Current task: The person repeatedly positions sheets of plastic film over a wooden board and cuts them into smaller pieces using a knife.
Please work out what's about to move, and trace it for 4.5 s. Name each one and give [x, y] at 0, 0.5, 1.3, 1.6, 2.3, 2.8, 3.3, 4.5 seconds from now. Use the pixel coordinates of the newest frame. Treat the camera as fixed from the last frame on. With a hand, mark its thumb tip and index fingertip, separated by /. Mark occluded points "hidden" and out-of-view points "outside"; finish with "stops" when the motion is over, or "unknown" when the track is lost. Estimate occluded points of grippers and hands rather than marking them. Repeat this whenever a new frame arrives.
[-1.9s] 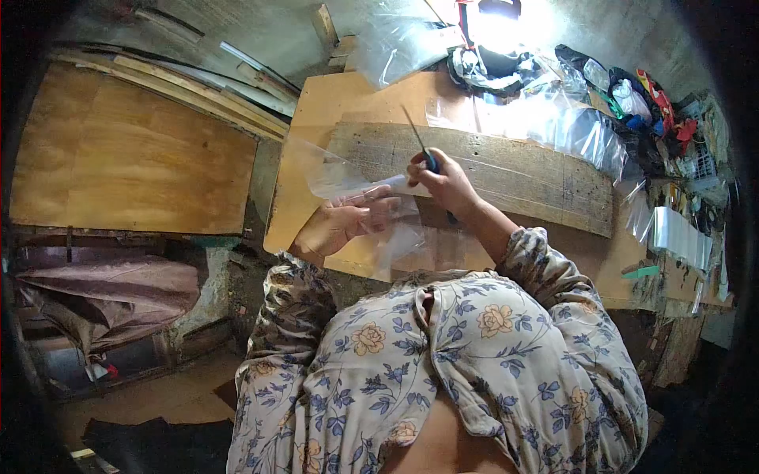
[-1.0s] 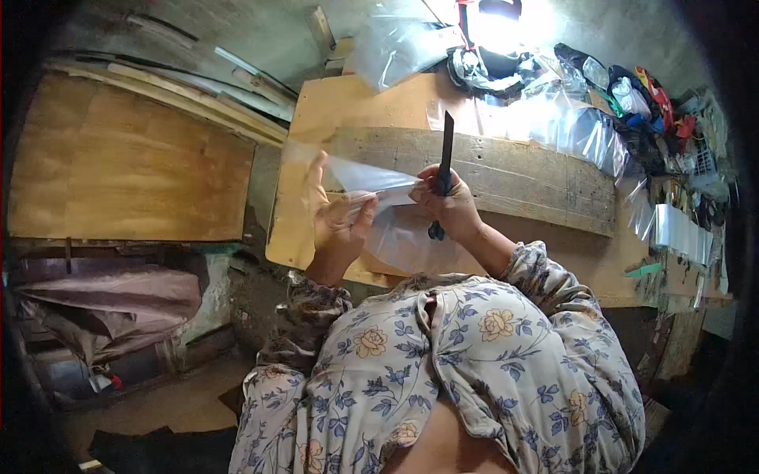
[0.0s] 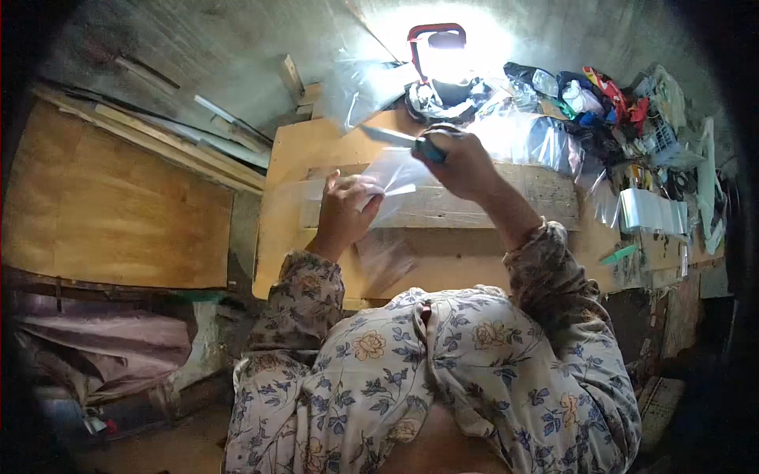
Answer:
blue-handled knife: [419, 145] [520, 149] [487, 178] [477, 186] [480, 184] [515, 249] [491, 225] [559, 139]
long clear plastic film strip: [389, 187] [422, 199] [415, 206] [414, 196] [400, 195] [398, 194] [400, 192] [391, 198]
left hand: [380, 196]/[377, 191] [390, 201]/[387, 201] [387, 196]/[383, 194] [385, 191]/[380, 189] [483, 216]/[480, 193] [475, 209]/[483, 192] [475, 212]/[482, 189] [390, 206]/[377, 180]
right hand: [415, 154]/[425, 148] [507, 160]/[503, 162] [485, 191]/[491, 188] [483, 189]/[483, 186] [489, 207]/[481, 167] [513, 264]/[520, 242] [490, 239]/[494, 224] [545, 143]/[558, 137]

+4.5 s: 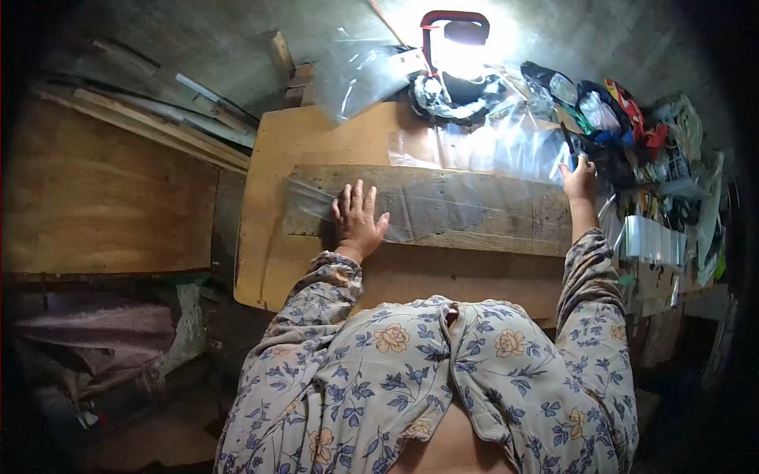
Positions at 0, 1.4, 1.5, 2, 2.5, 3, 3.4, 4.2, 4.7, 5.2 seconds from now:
blue-handled knife: [574, 159] [467, 181] [428, 183] [424, 163] [444, 170] [453, 184] [412, 204] [392, 189] [505, 165] [509, 217]
long clear plastic film strip: [385, 207] [396, 226] [398, 243] [381, 222] [373, 219] [377, 220] [379, 240] [375, 238] [386, 233] [416, 233]
cut piece of clear film: [529, 154] [561, 204] [561, 204] [561, 204] [561, 204] [561, 204] [561, 204] hidden hidden hidden
left hand: [384, 216]/[371, 187] [311, 196]/[354, 165] [309, 195]/[361, 175] [355, 211]/[358, 210] [357, 186]/[342, 179] [355, 185]/[351, 184] [379, 221]/[376, 219] [359, 226]/[357, 220] [332, 217]/[325, 216] [380, 233]/[376, 227]
right hand: [558, 160]/[573, 156] [453, 188]/[447, 176] [398, 204]/[406, 185] [388, 183]/[403, 166] [407, 170]/[416, 168] [421, 181]/[427, 181] [401, 219]/[404, 201] [394, 193]/[399, 182] [482, 176]/[482, 175] [492, 222]/[491, 225]

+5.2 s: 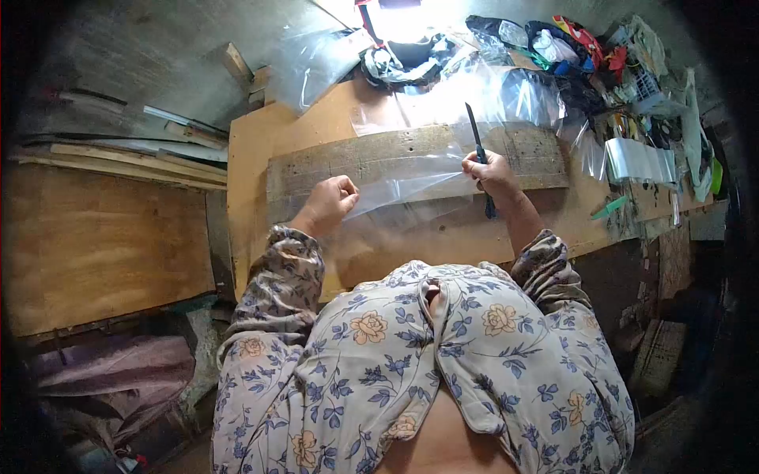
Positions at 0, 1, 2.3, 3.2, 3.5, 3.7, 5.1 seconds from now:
blue-handled knife: [480, 154] [492, 136] [481, 162] [466, 164] [451, 151] [448, 157] [479, 232]
long clear plastic film strip: [391, 190] [383, 185] [381, 196] [380, 191] [376, 180] [377, 175] [341, 183]
left hand: [356, 198]/[352, 193] [346, 197]/[344, 188] [349, 195]/[348, 203] [344, 176]/[339, 180] [348, 168]/[345, 168] [347, 166]/[342, 166] [443, 181]/[454, 163]
right hand: [464, 162]/[464, 166] [473, 147]/[475, 149] [465, 171]/[466, 174] [455, 169]/[458, 171] [450, 159]/[457, 154] [448, 160]/[454, 156] [479, 250]/[485, 231]

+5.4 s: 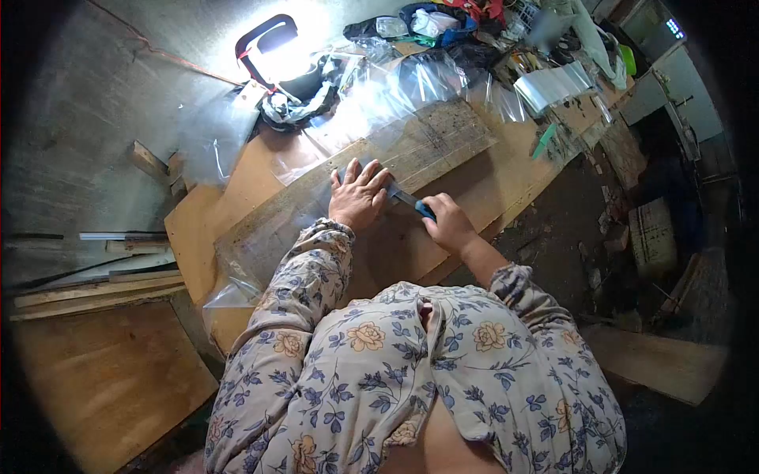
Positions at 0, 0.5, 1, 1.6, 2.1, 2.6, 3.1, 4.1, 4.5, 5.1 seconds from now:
blue-handled knife: [419, 206] [405, 178] [369, 157] [411, 56] [347, 191] [326, 162] [318, 179] [302, 194] [302, 190] [310, 199]
long clear plastic film strip: [285, 235] [289, 225] [270, 245] [305, 228] [278, 255] [257, 272] [284, 266] [292, 249] [296, 249] [305, 243]
cut piece of clear film: hidden hidden [354, 185] [395, 93] [399, 90] [399, 90] [399, 90] hidden hidden hidden
left hand: [382, 193]/[383, 168] [384, 197]/[379, 163] [325, 210]/[307, 180] [312, 237]/[277, 222] [252, 275]/[308, 244] [225, 273]/[244, 233] [267, 271]/[261, 265] [270, 240]/[263, 235] [274, 239]/[271, 235] [291, 240]/[284, 234]
right hand: [426, 217]/[425, 203] [409, 184]/[406, 171] [370, 168]/[375, 156] [401, 69]/[405, 59] [337, 188]/[327, 184] [311, 193]/[309, 186] [296, 210]/[295, 196] [299, 222]/[296, 204] [295, 216]/[298, 205] [307, 221]/[308, 211]

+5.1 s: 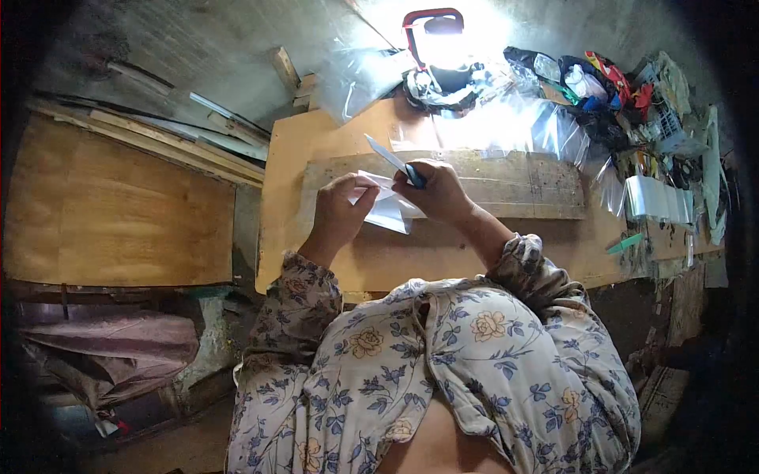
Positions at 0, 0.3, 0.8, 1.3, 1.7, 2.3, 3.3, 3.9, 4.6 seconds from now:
blue-handled knife: [408, 171] [429, 203] [384, 195] [393, 105] [497, 156] [501, 180] [484, 173] [488, 195] [491, 188]
long clear plastic film strip: [384, 201] [381, 223] [378, 222] [357, 163] [408, 191] [416, 201] [410, 197] [405, 200] [377, 200]
left hand: [375, 192]/[372, 185] [367, 217]/[367, 216] [367, 212]/[364, 211] [348, 187]/[346, 185] [360, 203]/[356, 205] [384, 202]/[376, 199] [380, 193]/[373, 193] [375, 195]/[366, 190] [479, 210]/[484, 192]
right hand: [396, 186]/[401, 179] [411, 219]/[413, 212] [382, 210]/[385, 195] [385, 119]/[401, 109] [480, 163]/[480, 166] [487, 187]/[489, 189] [480, 183]/[488, 178] [491, 208]/[483, 181] [498, 206]/[495, 174]

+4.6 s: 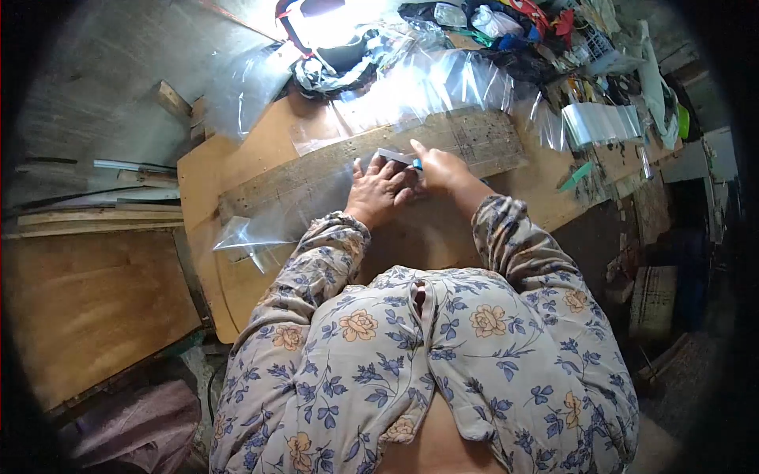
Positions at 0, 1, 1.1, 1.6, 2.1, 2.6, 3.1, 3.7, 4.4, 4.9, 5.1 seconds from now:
blue-handled knife: [415, 162] [422, 193] [430, 192] [385, 152] [483, 74] [394, 132] [400, 209] [221, 246] [211, 239] [213, 266] [242, 253]
long clear plastic film strip: [296, 216] [301, 212] [300, 211] [288, 211] [319, 207] [313, 206] [303, 216] [268, 286] [201, 305] [228, 308] [259, 309]
left hand: [408, 191]/[409, 170] [405, 193]/[404, 159] [405, 193]/[403, 159] [381, 172]/[371, 139] [333, 208]/[306, 185] [334, 230]/[315, 208] [239, 207]/[278, 195] [235, 279]/[228, 256] [184, 325]/[184, 323] [200, 298]/[199, 296] [227, 291]/[223, 289]
right hand: [428, 180]/[416, 146] [433, 214]/[430, 192] [439, 212]/[437, 192] [385, 181]/[399, 151] [475, 80]/[482, 76] [389, 154]/[396, 130] [381, 213]/[379, 206] [229, 263]/[224, 240] [211, 280]/[206, 261] [225, 277]/[221, 261] [257, 259]/[248, 247]

